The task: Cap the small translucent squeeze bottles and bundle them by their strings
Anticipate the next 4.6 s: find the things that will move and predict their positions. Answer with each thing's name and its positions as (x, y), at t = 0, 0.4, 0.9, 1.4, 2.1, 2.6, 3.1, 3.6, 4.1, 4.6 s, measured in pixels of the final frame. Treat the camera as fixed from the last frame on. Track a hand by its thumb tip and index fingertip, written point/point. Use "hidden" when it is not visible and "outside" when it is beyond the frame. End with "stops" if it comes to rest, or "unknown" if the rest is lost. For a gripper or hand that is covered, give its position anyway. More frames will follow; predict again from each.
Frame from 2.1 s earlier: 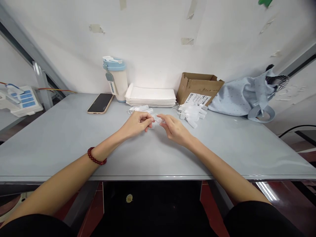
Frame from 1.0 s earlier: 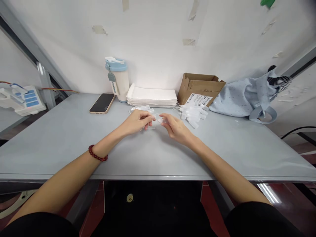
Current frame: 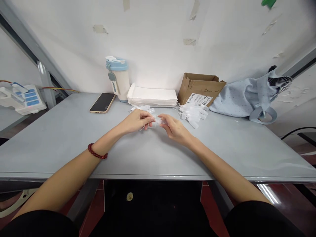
small translucent squeeze bottle: (159, 120) (158, 121) (158, 121) (158, 121) (142, 108) stops
small translucent squeeze bottle: hidden hidden hidden hidden hidden hidden (190, 116) (184, 116) (169, 120) (167, 123)
left hand: (155, 120)/(151, 127) (155, 121)/(151, 128) (154, 120)/(151, 127) (155, 121)/(151, 127) (137, 104)/(136, 110) (137, 108)/(137, 113) (134, 107)/(134, 114) (145, 110)/(143, 116) (156, 118)/(157, 121) (158, 120)/(156, 126)
right hand: (161, 125)/(156, 118) (162, 125)/(156, 117) (161, 126)/(156, 118) (162, 126)/(157, 118) (187, 113)/(185, 110) (194, 117)/(194, 115) (193, 120)/(192, 119) (185, 117)/(183, 116) (172, 123)/(168, 122) (171, 125)/(165, 124)

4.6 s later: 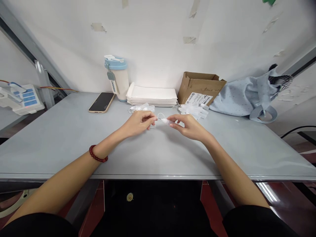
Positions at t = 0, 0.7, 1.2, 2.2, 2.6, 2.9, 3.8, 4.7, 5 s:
left hand: (158, 119)/(156, 125) (157, 120)/(156, 125) (157, 121)/(156, 126) (158, 123)/(156, 128) (157, 123)/(156, 129) (157, 125)/(156, 131) stops

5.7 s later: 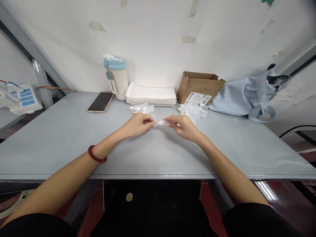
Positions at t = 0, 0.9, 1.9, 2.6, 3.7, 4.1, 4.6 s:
small translucent squeeze bottle: (162, 122) (162, 124) (148, 113) hidden hidden hidden hidden
small translucent squeeze bottle: hidden hidden (182, 111) (177, 110) (165, 115) stops
left hand: (154, 124)/(154, 128) (155, 125)/(154, 129) (142, 113)/(143, 116) (138, 110)/(141, 109) (154, 116)/(152, 124) stops
right hand: (168, 124)/(162, 122) (167, 125)/(161, 123) (182, 114)/(178, 109) (183, 112)/(176, 113) (169, 118)/(168, 118) stops

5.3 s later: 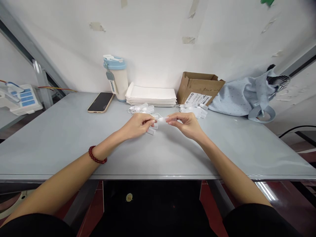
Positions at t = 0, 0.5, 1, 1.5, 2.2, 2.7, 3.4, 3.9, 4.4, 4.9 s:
left hand: (155, 121)/(154, 128) (155, 121)/(155, 128) (155, 121)/(155, 128) (155, 120)/(156, 121) (154, 122)/(155, 126) (156, 121)/(156, 123) (156, 121)/(156, 125) (156, 123)/(157, 127) (157, 122)/(157, 124) (157, 121)/(157, 123)
right hand: (168, 122)/(166, 123) (167, 122)/(166, 123) (168, 122)/(165, 123) (168, 120)/(167, 121) (168, 122)/(166, 122) (169, 120)/(167, 121) (168, 121)/(168, 117) stops

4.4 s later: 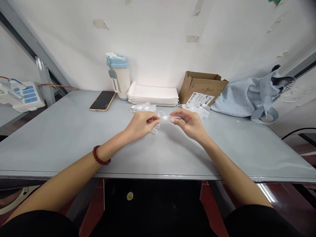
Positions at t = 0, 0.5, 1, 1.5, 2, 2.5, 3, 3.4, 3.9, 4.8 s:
small translucent squeeze bottle: (169, 118) (169, 118) (169, 118) (169, 118) (161, 111) (154, 115) (158, 117) stops
small translucent squeeze bottle: hidden hidden hidden hidden hidden hidden (182, 114) (182, 116) (182, 112) (192, 106)
left hand: (159, 121)/(159, 123) (159, 120)/(159, 123) (158, 120)/(158, 125) (158, 120)/(158, 124) (150, 113)/(150, 118) (140, 108)/(139, 114) (140, 107)/(137, 115) (142, 109)/(136, 116) (143, 110)/(138, 117) (145, 113)/(139, 119)
right hand: (171, 120)/(170, 116) (171, 120)/(170, 116) (170, 121)/(170, 117) (170, 120)/(169, 117) (183, 115)/(182, 108) (188, 118)/(188, 116) (180, 117)/(179, 117) (180, 119)/(181, 116) (184, 117)/(184, 111) (195, 102)/(193, 104)

